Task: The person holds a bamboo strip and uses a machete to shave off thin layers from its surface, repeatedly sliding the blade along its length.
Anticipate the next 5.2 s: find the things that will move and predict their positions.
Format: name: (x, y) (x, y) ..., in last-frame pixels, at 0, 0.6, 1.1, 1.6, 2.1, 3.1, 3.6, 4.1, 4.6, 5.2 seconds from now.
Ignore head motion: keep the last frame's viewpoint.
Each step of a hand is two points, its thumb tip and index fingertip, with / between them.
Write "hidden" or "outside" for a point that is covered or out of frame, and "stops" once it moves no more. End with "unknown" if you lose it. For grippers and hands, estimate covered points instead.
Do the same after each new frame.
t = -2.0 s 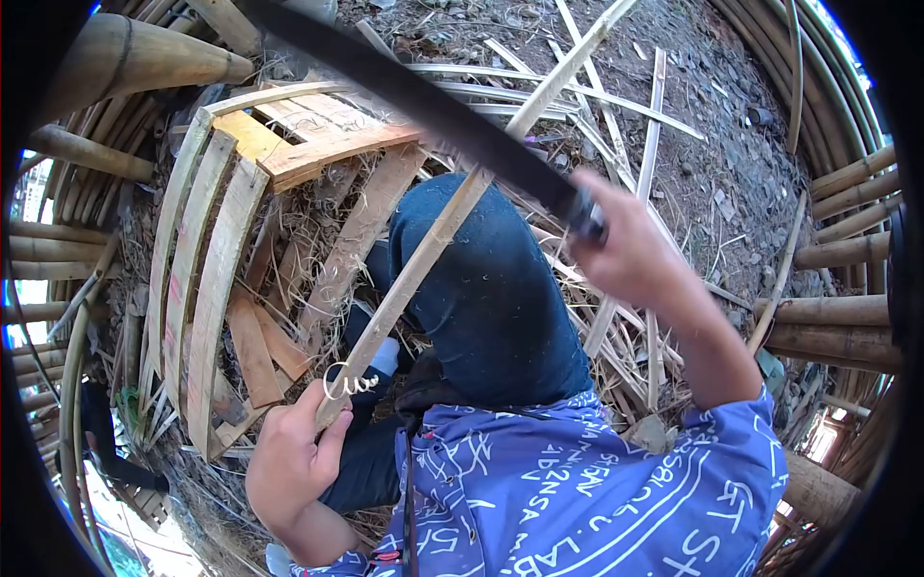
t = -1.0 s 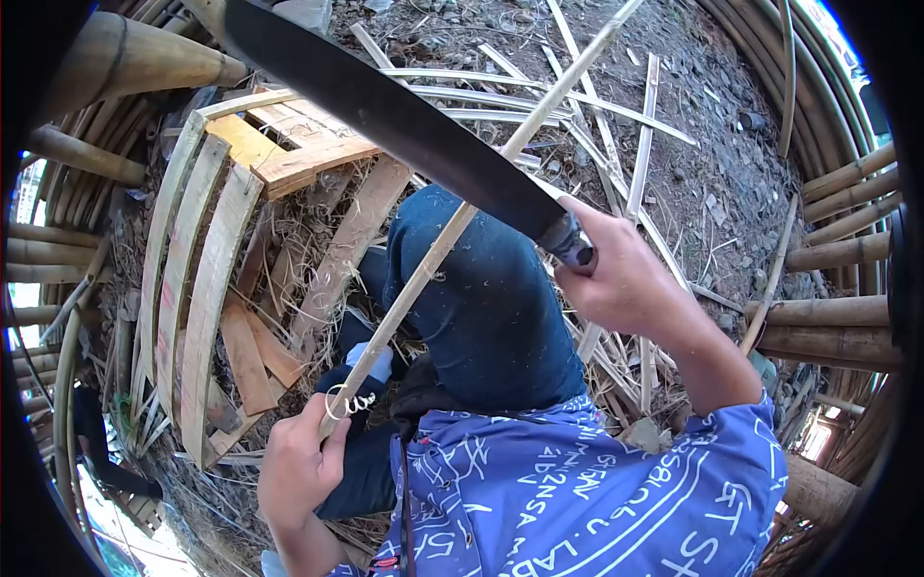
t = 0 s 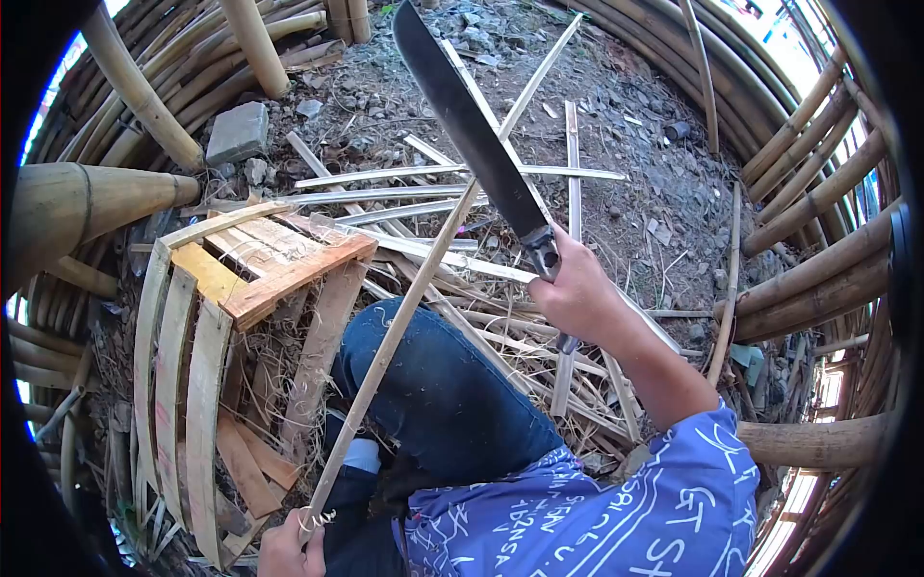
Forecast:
long pale bamboo strip: (439, 248) (446, 252) (441, 252) (419, 248) (400, 250) (409, 270) (420, 271) (412, 272) stops
dark-bladed machete: (488, 159) (492, 160) (515, 153) (490, 192) (475, 208) (470, 193) (468, 200) (437, 239) (437, 220) (430, 199)
left hand: (319, 530)/(315, 512) (312, 527)/(310, 507) (314, 526)/(313, 510) (304, 529)/(301, 510) (301, 531)/(297, 509) (296, 538)/(292, 525) (298, 540)/(292, 525) (298, 537)/(292, 522) (301, 536)/(296, 525) (305, 539)/(303, 529)
right hand: (542, 276)/(535, 234) (561, 273)/(546, 240) (563, 282)/(561, 250) (565, 312)/(560, 284) (565, 321)/(556, 291) (545, 328)/(545, 299) (541, 330)/(529, 307) (524, 367)/(507, 328) (518, 353)/(499, 315) (501, 328)/(488, 293)

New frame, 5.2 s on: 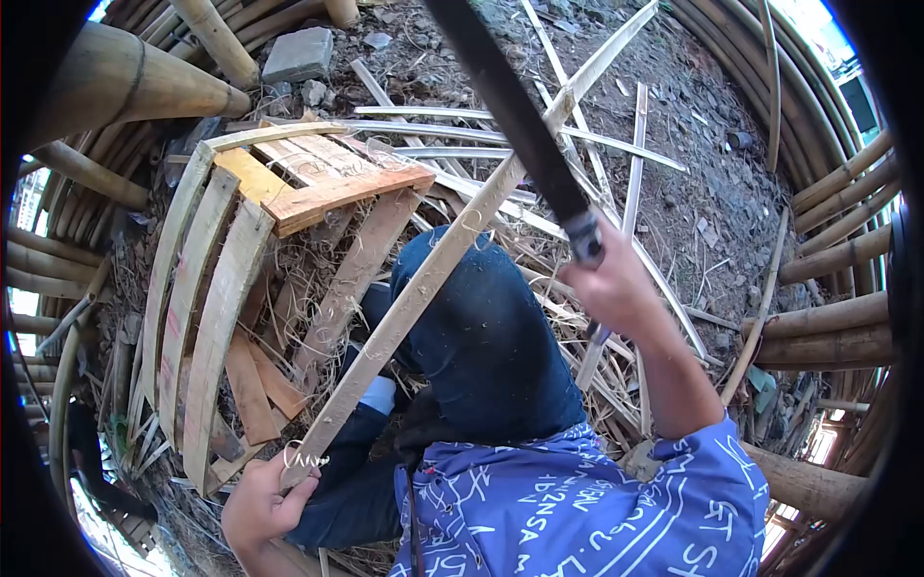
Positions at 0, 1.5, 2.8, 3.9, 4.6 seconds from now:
long pale bamboo strip: (484, 203) (480, 234) (439, 210) (431, 137) (454, 169)
dark-bladed machete: (524, 127) (456, 206) (458, 140) (535, 114) (727, 152)
left hand: (308, 478)/(307, 466) (368, 442)/(366, 426) (345, 453)/(346, 436) (387, 333)/(374, 320) (398, 380)/(399, 371)
right hand: (575, 273)/(565, 236) (540, 340)/(530, 297) (433, 338)/(448, 283) (443, 359)/(465, 325) (661, 220)/(672, 220)

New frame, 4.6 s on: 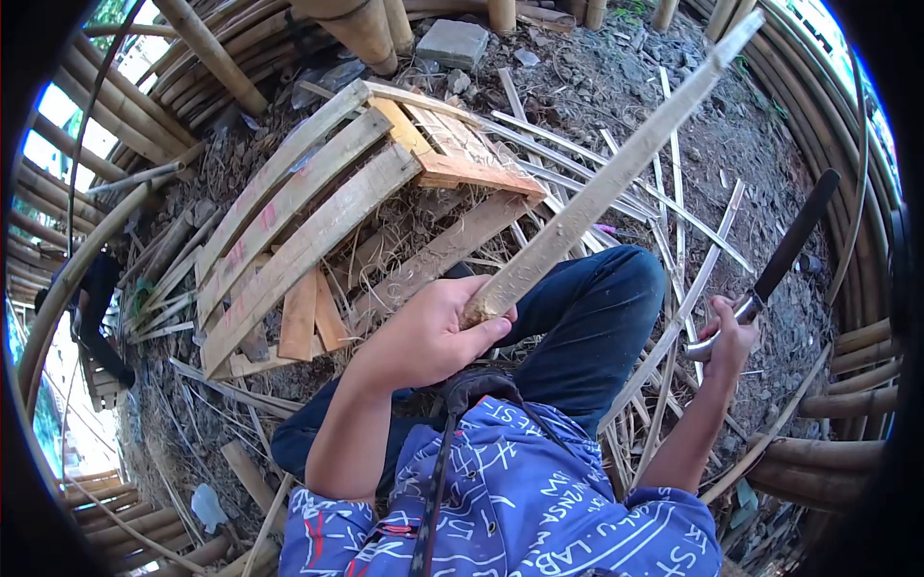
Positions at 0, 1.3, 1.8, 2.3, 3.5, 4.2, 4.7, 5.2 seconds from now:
long pale bamboo strip: (606, 185) (618, 260) (614, 260) (611, 260) (566, 263) (532, 267) stops
dark-bladed machete: (787, 252) (577, 238) (597, 241) (592, 241) (599, 247) (540, 271) (505, 288) (515, 284)
left hand: (506, 319)/(506, 315) (523, 346)/(515, 340) (523, 347)/(517, 338) (512, 347)/(510, 340) (435, 334)/(431, 326) (457, 333)/(436, 336) stops
right hand: (721, 291)/(729, 296) (585, 364)/(593, 348) (585, 362)/(593, 345) (587, 360)/(593, 339) (584, 374)/(591, 351) (547, 392)/(550, 367) (531, 396)/(539, 387) (530, 404)/(528, 377)

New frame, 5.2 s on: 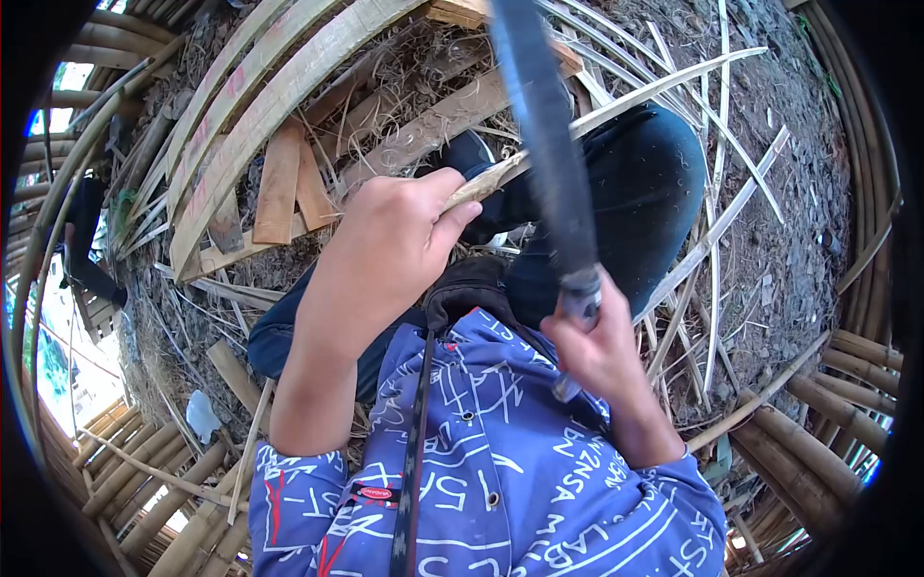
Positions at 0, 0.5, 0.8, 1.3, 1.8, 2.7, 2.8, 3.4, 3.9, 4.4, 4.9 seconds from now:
long pale bamboo strip: (585, 124) (573, 124) (609, 127) (639, 244) (663, 251) (688, 216) (692, 207) (677, 215) (677, 212) (642, 186) (627, 168)
dark-bladed machete: (552, 151) (591, 140) (754, 115) (772, 117) (697, 143) (729, 149) (663, 159) (644, 168) (658, 165) stops
left hand: (468, 207)/(439, 204) (423, 212)/(400, 216) (397, 231)/(393, 233) (418, 251)/(409, 282) (461, 293)/(458, 290) (504, 311)/(535, 289) (510, 307)/(536, 288) (492, 317)/(522, 292) (501, 316)/(515, 300) (508, 303)/(526, 281) (481, 294)/(504, 259)
right hand: (555, 318)/(555, 281) (576, 296)/(581, 264) (678, 251)/(694, 251) (706, 264)/(717, 254) (650, 269)/(661, 253) (678, 293)/(684, 277) (642, 307)/(648, 282) (649, 303)/(658, 272) (650, 294)/(667, 267) (627, 301)/(643, 270) (643, 291)/(654, 258)

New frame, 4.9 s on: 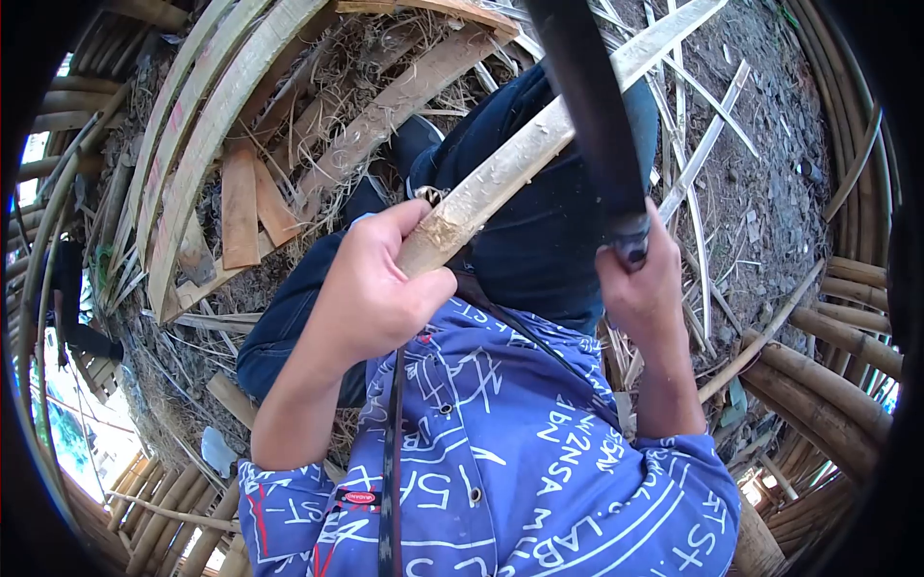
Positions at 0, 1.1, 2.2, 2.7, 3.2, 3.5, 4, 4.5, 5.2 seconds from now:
long pale bamboo strip: (563, 115) (530, 114) (587, 98) (600, 100) (610, 108) (597, 117) (612, 114) (618, 105) (613, 92)
dark-bladed machete: (599, 108) (528, 115) (623, 72) (606, 71) (691, 51) (600, 60) (701, 78) (709, 71) (651, 10)
left hand: (428, 278)/(449, 237) (416, 271)/(434, 235) (419, 304)/(450, 236) (336, 318)/(364, 276) (318, 302)/(321, 276) (311, 305)/(304, 280) (297, 310)/(295, 285) (281, 312)/(277, 289) (296, 355)/(299, 330)
right hand: (610, 244)/(616, 208) (570, 252)/(574, 217) (622, 217)/(645, 191) (632, 228)/(642, 217) (651, 196)/(660, 183) (615, 213)/(618, 177) (636, 218)/(651, 212) (689, 188)/(700, 175) (724, 134)/(726, 150)

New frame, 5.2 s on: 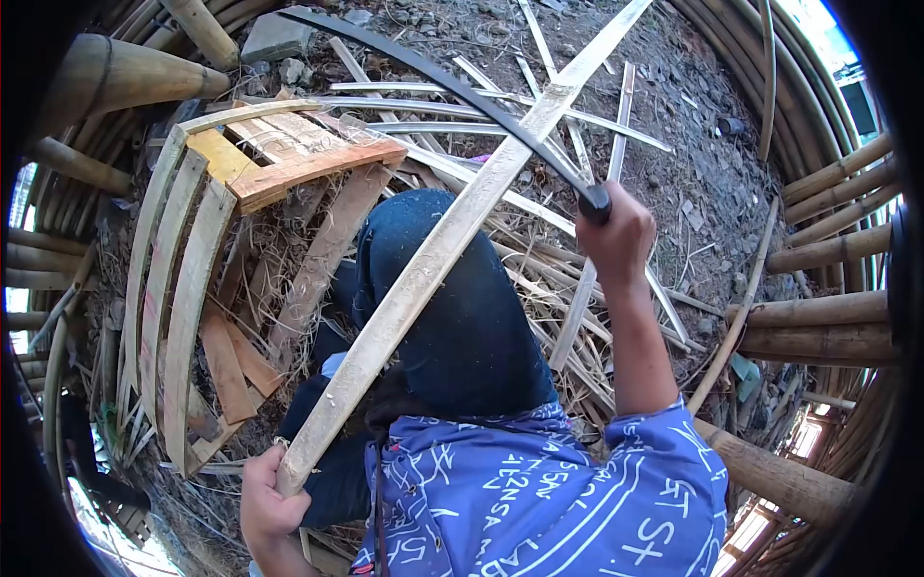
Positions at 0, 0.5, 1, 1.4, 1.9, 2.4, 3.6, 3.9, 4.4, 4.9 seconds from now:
long pale bamboo strip: (475, 202) (459, 225) (445, 250) (437, 256) (433, 272) (438, 263) (436, 271) (435, 270) (442, 248) (442, 247)
dark-bladed machete: (484, 104) (548, 123) (511, 97) (478, 100) (461, 109) (448, 129) (476, 148) (453, 173) (440, 138) (458, 124)
left hand: (297, 485)/(295, 468) (290, 489)/(275, 483) (296, 496)/(272, 486) (310, 505)/(290, 496) (313, 507)/(294, 500) (308, 498)/(285, 483) (296, 502)/(276, 495) (282, 494)/(264, 490) (298, 501)/(278, 499) (301, 508)/(283, 505)
right hand: (588, 187)/(597, 200) (603, 187)/(612, 197) (595, 191)/(606, 202) (582, 197)/(591, 201) (572, 201)/(582, 199) (551, 236)/(565, 221) (548, 228)/(557, 226) (535, 264)/(540, 253) (544, 230)/(547, 221) (553, 214)/(555, 209)

